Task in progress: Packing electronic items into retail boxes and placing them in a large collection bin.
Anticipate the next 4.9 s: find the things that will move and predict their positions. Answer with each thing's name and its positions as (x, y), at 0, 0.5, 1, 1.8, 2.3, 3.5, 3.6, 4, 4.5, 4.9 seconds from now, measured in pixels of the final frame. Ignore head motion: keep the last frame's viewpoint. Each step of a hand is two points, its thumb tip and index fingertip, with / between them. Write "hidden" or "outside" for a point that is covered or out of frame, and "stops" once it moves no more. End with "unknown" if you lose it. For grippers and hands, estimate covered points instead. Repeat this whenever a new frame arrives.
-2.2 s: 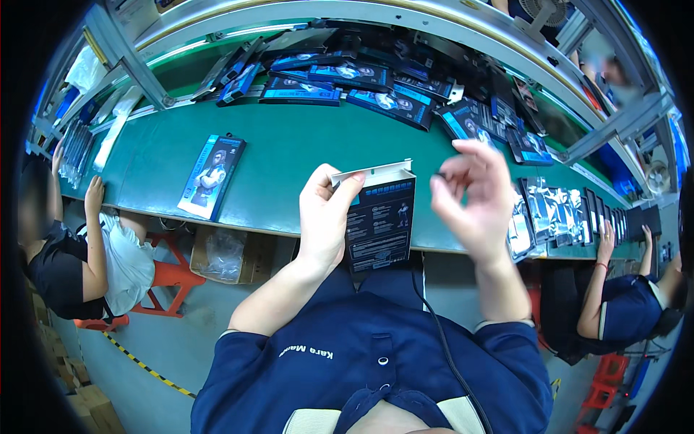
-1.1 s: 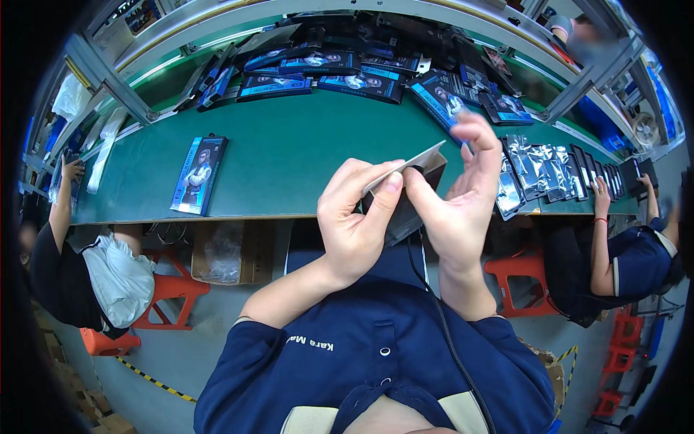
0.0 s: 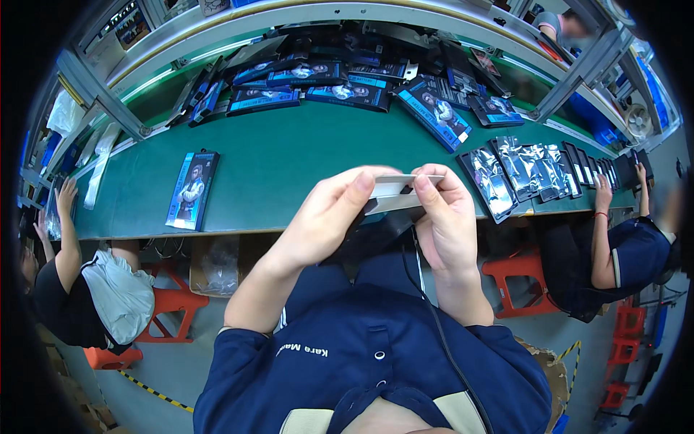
black and blue retail box: (382, 217) (396, 211) (370, 183) (391, 193) (396, 198) (347, 183) (278, 148) (208, 187) stops
black and blue retail box: (432, 113) (432, 113) (432, 113) (432, 113) (432, 113) (432, 113) (438, 118) (371, 188) (354, 174) (387, 178)
black tray with foil pouch: (488, 182) (488, 182) (489, 175) (453, 200) (438, 171) hidden hidden hidden hidden hidden
black tray with foil pouch: (515, 168) (515, 168) (515, 168) (515, 168) (515, 168) (515, 168) (515, 168) (515, 168) (481, 198) (450, 175)
left hand: (365, 166)/(395, 169) (342, 150)/(342, 149) (372, 223)/(375, 169) (405, 250)/(397, 148) (414, 225)/(402, 116) (357, 227)/(328, 145) (295, 195)/(261, 148) (356, 234)/(355, 177) (373, 201)/(376, 153) (401, 222)/(399, 131)
right hand: (424, 182)/(422, 172) (450, 175)/(450, 169) (492, 194)/(496, 193) (487, 198)/(490, 186) (438, 183)/(459, 123) (359, 138)/(374, 107) (398, 123)/(430, 99) (445, 155)/(454, 148) (498, 211)/(520, 211) (475, 186)/(486, 167)

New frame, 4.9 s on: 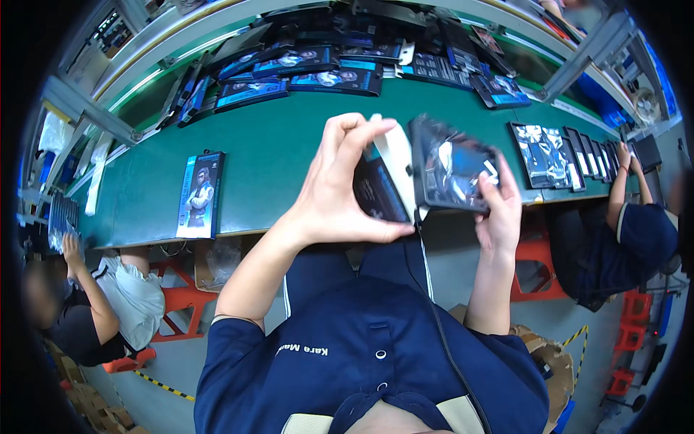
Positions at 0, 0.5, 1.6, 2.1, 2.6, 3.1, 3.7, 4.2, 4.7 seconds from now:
black and blue retail box: (377, 182) (348, 208) (347, 179) (172, 193) (173, 202) (173, 202) (173, 202) hidden hidden
black and blue retail box: (336, 81) (336, 81) (336, 81) (323, 107) (339, 194) (358, 193) (357, 207) (328, 213) (348, 188)
black tray with foil pouch: (453, 168) (460, 182) hidden hidden hidden hidden hidden hidden hidden
black tray with foil pouch: (534, 155) (534, 155) (534, 155) (534, 155) (460, 169) (465, 184) (468, 181) (464, 189) (395, 147)
left hand: (400, 222)/(392, 123) (383, 232)/(378, 111) (355, 200)/(333, 133) (206, 211)/(175, 170) (339, 184)/(335, 152) (368, 235)/(385, 177) (381, 238)/(374, 151) (372, 252)/(367, 125) (413, 209)/(314, 103)
right hand: (482, 176)/(493, 153) (501, 170)/(535, 109) (376, 148)/(399, 125) (336, 163)/(345, 122) (462, 196)/(476, 181) (483, 205)/(483, 201) (501, 197)/(512, 173) (491, 199)/(520, 145) (400, 165)/(417, 131)

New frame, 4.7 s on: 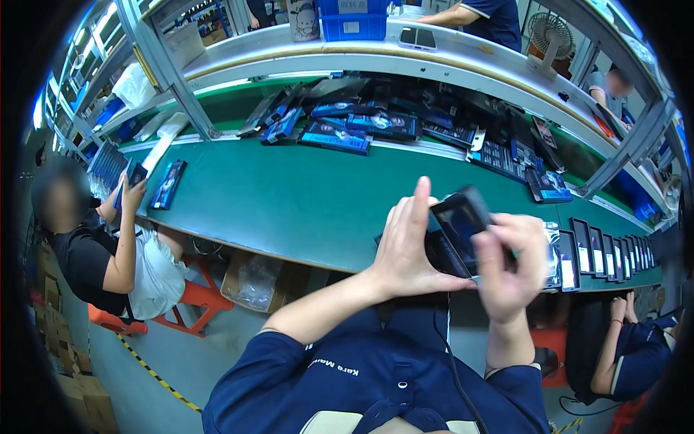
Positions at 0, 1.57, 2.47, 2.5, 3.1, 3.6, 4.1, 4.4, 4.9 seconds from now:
black and blue retail box: (439, 250) (239, 194) (231, 196) stops
black and blue retail box: hidden hidden (437, 210) (430, 230) (480, 264) (456, 268) (454, 233) (461, 220) (459, 222)
black tray with foil pouch: (551, 255) (551, 255) (537, 256) (535, 257) (523, 266) (523, 273) (477, 215) hidden hidden
left hand: (462, 276)/(416, 176) (242, 225)/(235, 195) (407, 232)/(436, 191) (408, 257)/(440, 220) (457, 300)/(482, 232) (443, 299)/(475, 209) (468, 246)/(418, 184) (467, 245)/(433, 193) (449, 194)/(437, 180)
right hand: (466, 240)/(485, 218) (377, 119)/(348, 95) (530, 276)/(540, 272) (530, 279)/(541, 276) (531, 282)/(534, 272) (547, 280)/(568, 241) (469, 243)/(463, 227) (477, 217)/(489, 172) (481, 206)/(494, 204)

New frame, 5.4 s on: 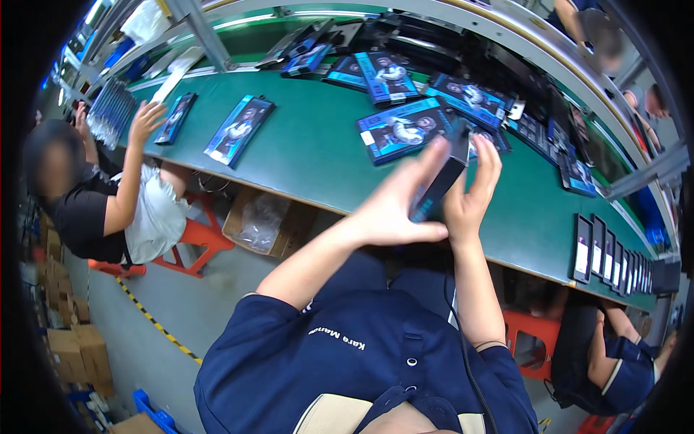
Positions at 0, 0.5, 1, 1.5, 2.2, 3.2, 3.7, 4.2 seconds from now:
black and blue retail box: (442, 179) (208, 115) (200, 112) hidden hidden hidden hidden hidden
bunch of empty retail boxes: hidden hidden hidden hidden outside outside (468, 285) (383, 52)
left hand: (430, 226)/(431, 144) (220, 129)/(195, 109) (383, 173)/(403, 160) (390, 177)/(408, 175) (473, 250)/(495, 248) (476, 337)/(519, 337) unknown
right hand: (451, 167)/(475, 142) (432, 187)/(444, 169) (456, 176)/(465, 166) (493, 235)/(506, 233) (393, 420)/outside outside outside (586, 317)/(586, 311)

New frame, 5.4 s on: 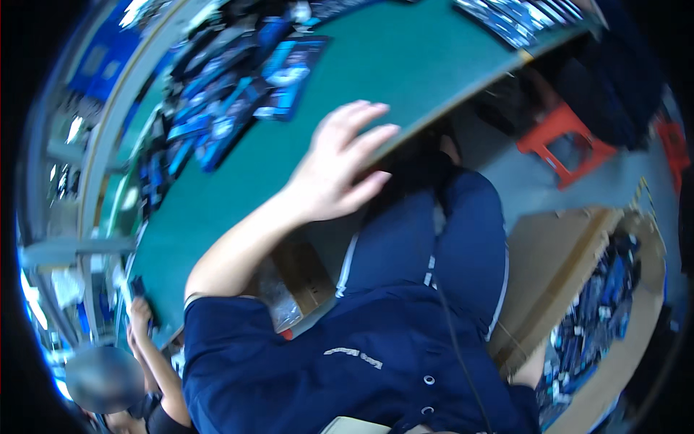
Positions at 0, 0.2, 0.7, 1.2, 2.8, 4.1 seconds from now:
bunch of empty retail boxes: hidden hidden (598, 344) (601, 186) (274, 41) hidden
bunch of empty retail boxes: hidden hidden hidden hidden (512, 330) (286, 78)
left hand: (378, 174)/(393, 129) (360, 165)/(375, 125) (371, 166)/(391, 133) (557, 248)/(565, 105) (268, 64)/(268, 27) (366, 117)/(376, 88)
right hand: (501, 180)/(491, 188) (545, 268)/(540, 272) (590, 357)/(591, 350) (574, 248)/(578, 189) (510, 335)/(520, 331) (507, 313)/(503, 311)

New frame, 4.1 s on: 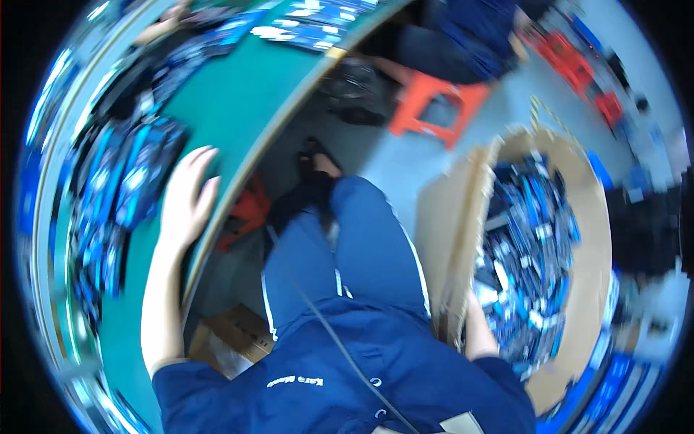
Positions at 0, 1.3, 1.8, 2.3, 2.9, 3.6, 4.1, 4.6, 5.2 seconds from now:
bunch of empty retail boxes: hidden (459, 299) (545, 250) (234, 116) (146, 99) (155, 82) stops
black and blue retail box: hidden hidden hidden hidden hidden (149, 135) (211, 208) (161, 228) (131, 231)
black tray with foil pouch: hidden (299, 35) (299, 35) (299, 35) (299, 35) (299, 35) (327, 64) (229, 120) (85, 222)
left hand: (212, 182)/(211, 153) (204, 194)/(208, 168) (209, 196)/(213, 173) (233, 203)/(233, 179) (244, 212)/(239, 186) (195, 157)/(92, 160) (253, 203)/(220, 156) (212, 231)/(120, 183) (177, 202)/(86, 242)
right hand: (449, 283)/(445, 282) (438, 307)/(445, 297) (533, 276)/(542, 249) (313, 114)/(283, 44) (190, 87)/(149, 72) (244, 165)/(231, 155) (344, 57)/(352, 55) (230, 85)/(233, 60) (113, 217)/(96, 203)

